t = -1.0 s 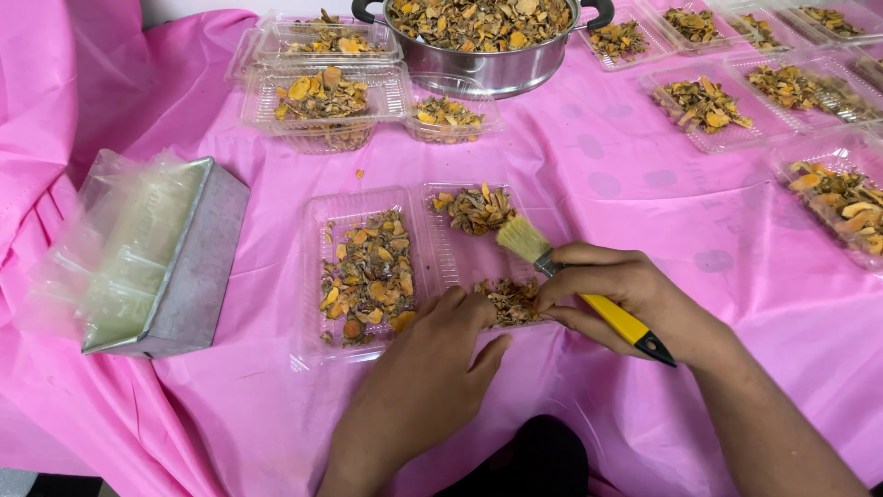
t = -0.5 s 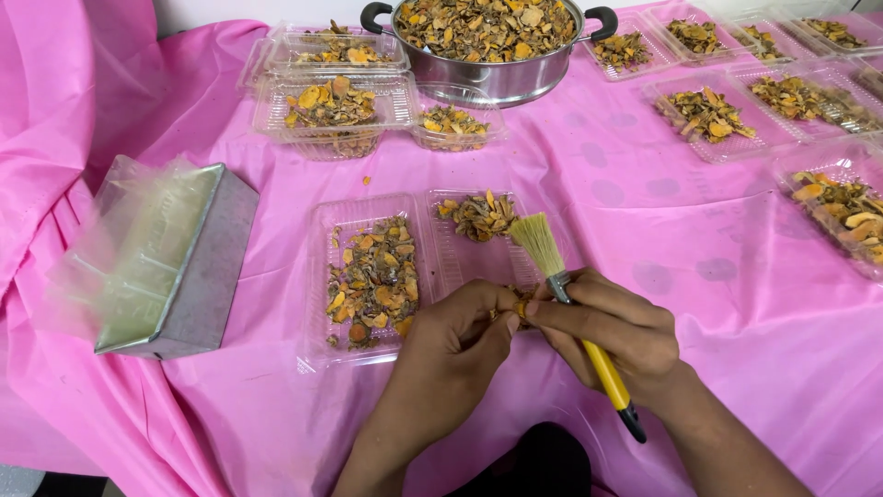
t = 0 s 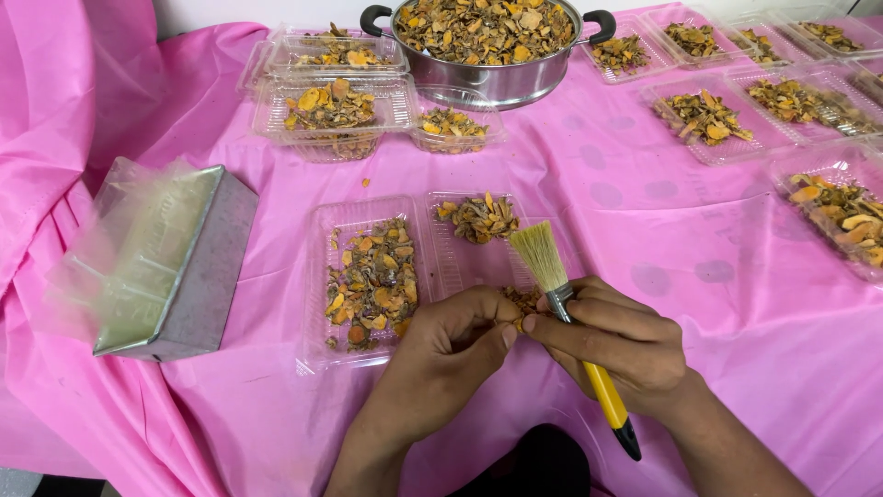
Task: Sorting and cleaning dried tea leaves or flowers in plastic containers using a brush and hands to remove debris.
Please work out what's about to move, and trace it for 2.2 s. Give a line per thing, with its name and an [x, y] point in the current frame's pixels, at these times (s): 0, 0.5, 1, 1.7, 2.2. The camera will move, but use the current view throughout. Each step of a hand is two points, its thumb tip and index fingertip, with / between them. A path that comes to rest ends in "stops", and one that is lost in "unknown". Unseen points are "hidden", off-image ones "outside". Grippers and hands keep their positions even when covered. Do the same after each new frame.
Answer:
yellow-handled paintbrush: [579, 341] [616, 392] [607, 395] [584, 338] [585, 330]
small dried orange-brown slice: [519, 324] [493, 318] [487, 313] [507, 318] [509, 322]
left hand: [515, 325]/[517, 344] [496, 324]/[518, 319] [489, 315]/[496, 323] [495, 321]/[509, 323] [504, 331]/[503, 335]
right hand: [530, 328]/[529, 316] [575, 375]/[561, 347] [564, 374]/[551, 342] [528, 318]/[521, 307] [518, 321]/[515, 312]

